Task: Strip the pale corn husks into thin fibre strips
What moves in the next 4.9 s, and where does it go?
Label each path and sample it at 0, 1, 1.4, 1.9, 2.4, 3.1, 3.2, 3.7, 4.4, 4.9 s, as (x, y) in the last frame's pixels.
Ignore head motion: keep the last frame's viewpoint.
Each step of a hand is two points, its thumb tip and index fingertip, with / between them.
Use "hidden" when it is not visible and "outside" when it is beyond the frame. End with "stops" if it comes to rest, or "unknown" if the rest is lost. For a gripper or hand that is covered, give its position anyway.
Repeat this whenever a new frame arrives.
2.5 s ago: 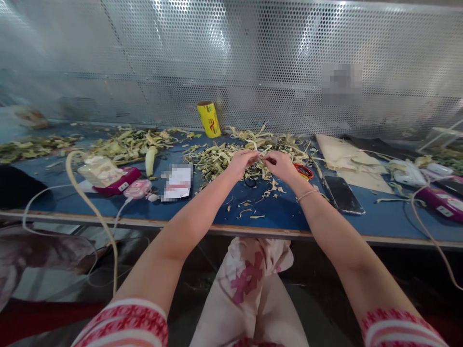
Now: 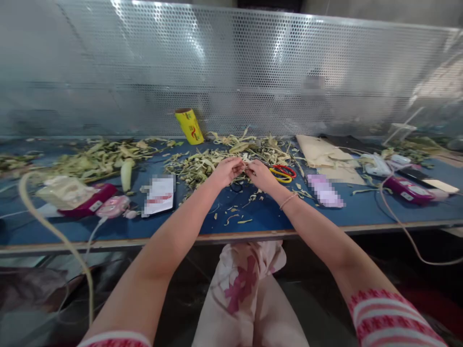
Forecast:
pale corn husk strip: (245, 166) (246, 163) (249, 163) (249, 160) (249, 160) (244, 158) (244, 157) (244, 159) (246, 159) (251, 158)
left hand: (242, 157)/(240, 161) (244, 164)/(246, 164) (248, 171)/(251, 171) (247, 163)/(245, 165) (244, 160)/(243, 160) (239, 154)/(241, 157) (241, 154)/(241, 158) (245, 156)/(242, 161) (244, 150)/(248, 155) (249, 159)/(247, 165)
right hand: (245, 170)/(244, 174) (249, 168)/(251, 175) (253, 158)/(256, 166) (254, 158)/(254, 163) (255, 155)/(253, 166) (250, 163)/(252, 168) (250, 164)/(251, 168) (244, 170)/(245, 169) (247, 166)/(252, 171) (251, 159)/(254, 165)

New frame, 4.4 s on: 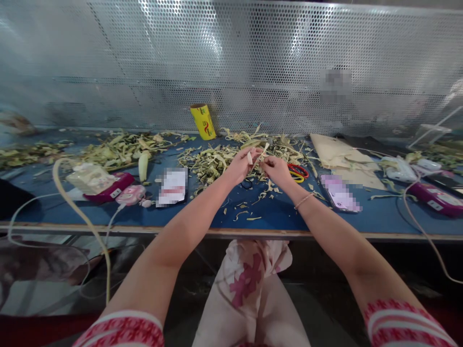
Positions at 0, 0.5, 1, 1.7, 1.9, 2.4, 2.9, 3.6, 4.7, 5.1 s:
left hand: (258, 147)/(261, 152) (263, 156)/(259, 163) (253, 149)/(254, 158) (255, 154)/(258, 155) (256, 155)/(258, 154) (261, 157)/(261, 157) (262, 156)/(259, 163) (264, 157)/(264, 162) (260, 157)/(255, 165) (257, 159)/(254, 162)
right hand: (259, 163)/(264, 169) (264, 156)/(267, 163) (270, 156)/(271, 153) (265, 158)/(265, 163) (264, 158)/(265, 162) (260, 162)/(265, 167) (264, 163)/(260, 158) (266, 160)/(273, 166) (267, 170)/(252, 170) (261, 171)/(250, 172)

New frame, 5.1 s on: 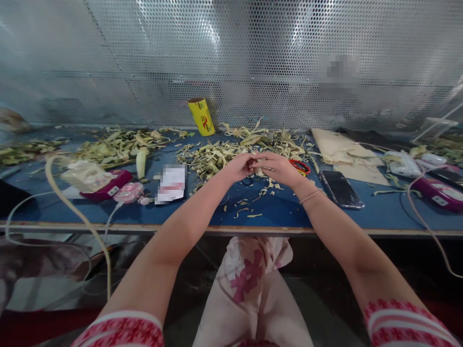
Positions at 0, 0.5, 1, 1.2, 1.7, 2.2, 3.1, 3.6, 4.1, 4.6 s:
pale corn husk strip: (254, 156) (258, 154) (259, 150) (262, 152) (266, 155) (266, 156) (261, 151) (262, 153) (264, 160) (265, 164)
left hand: (257, 155)/(254, 158) (262, 146)/(259, 154) (261, 145)/(261, 151) (266, 150)/(264, 154) (273, 155)/(269, 157) (277, 161)/(269, 161) (265, 152)/(259, 155) (268, 158)/(263, 158) (272, 162)/(268, 163) (273, 170)/(268, 167)
right hand: (262, 166)/(250, 168) (262, 159)/(254, 160) (267, 148)/(263, 152) (267, 148)/(265, 148) (267, 150)/(263, 150) (269, 146)/(267, 149) (263, 159)/(267, 156) (271, 150)/(275, 150) (267, 156)/(263, 153) (261, 161)/(260, 163)

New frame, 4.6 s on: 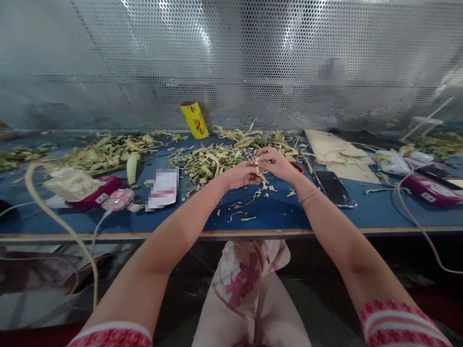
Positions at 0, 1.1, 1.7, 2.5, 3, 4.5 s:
pale corn husk strip: (258, 167) (258, 165) (259, 165) (258, 165) (260, 165) (252, 157)
left hand: (265, 173)/(260, 169) (267, 161)/(261, 170) (267, 163)/(263, 168) (264, 157)/(263, 164) (264, 159)/(264, 167) (256, 158)/(255, 160)
right hand: (254, 164)/(252, 166) (256, 158)/(254, 157) (256, 159)/(253, 159) (261, 161)/(252, 155) (261, 149)/(254, 153) (258, 155)/(255, 151)

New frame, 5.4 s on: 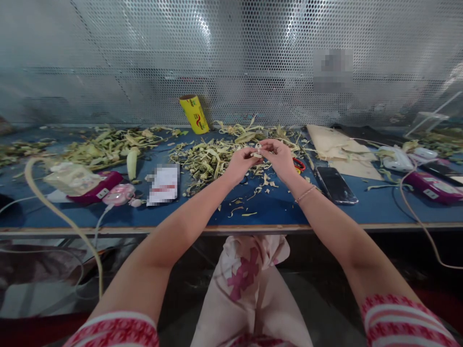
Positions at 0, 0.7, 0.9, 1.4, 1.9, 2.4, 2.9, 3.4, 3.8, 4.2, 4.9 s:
pale corn husk strip: (256, 153) (257, 151) (257, 150) (256, 150) (254, 150) (255, 147) (258, 145) (259, 150) (260, 151) (259, 151) (265, 148)
left hand: (262, 157)/(262, 154) (261, 157)/(260, 152) (261, 156)/(260, 151) (259, 154)/(256, 152) (258, 154)/(255, 152) (257, 157)/(253, 151) (256, 153)/(252, 146) (263, 158)/(258, 151) (258, 146)/(257, 153) (256, 145)/(253, 152) (259, 145)/(251, 156)
right hand: (260, 151)/(258, 144) (261, 150)/(255, 147) (264, 149)/(255, 147) (262, 152)/(253, 149) (260, 153)/(252, 149) (264, 152)/(255, 145) (264, 141)/(266, 141) (263, 147)/(266, 155) (264, 150)/(262, 154) (258, 147)/(256, 151) (267, 137)/(264, 143)

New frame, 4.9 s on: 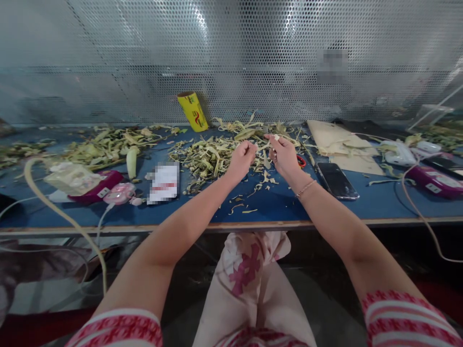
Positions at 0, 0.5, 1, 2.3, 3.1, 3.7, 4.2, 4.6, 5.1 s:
pale corn husk strip: (265, 145) (254, 143) (255, 144) (251, 145) (251, 143) (257, 149) (256, 146) (259, 147) (254, 148)
left hand: (258, 141)/(251, 152) (237, 134)/(235, 146) (242, 130)/(243, 142) (248, 139)/(246, 148) unknown
right hand: (267, 133)/(264, 139) (262, 135)/(259, 140) (263, 138)/(262, 143) (257, 141)/(253, 147) (257, 140)/(251, 146) (261, 146)/(257, 151) (263, 149)/(256, 154) (264, 148)/(262, 153) (263, 149)/(256, 151)

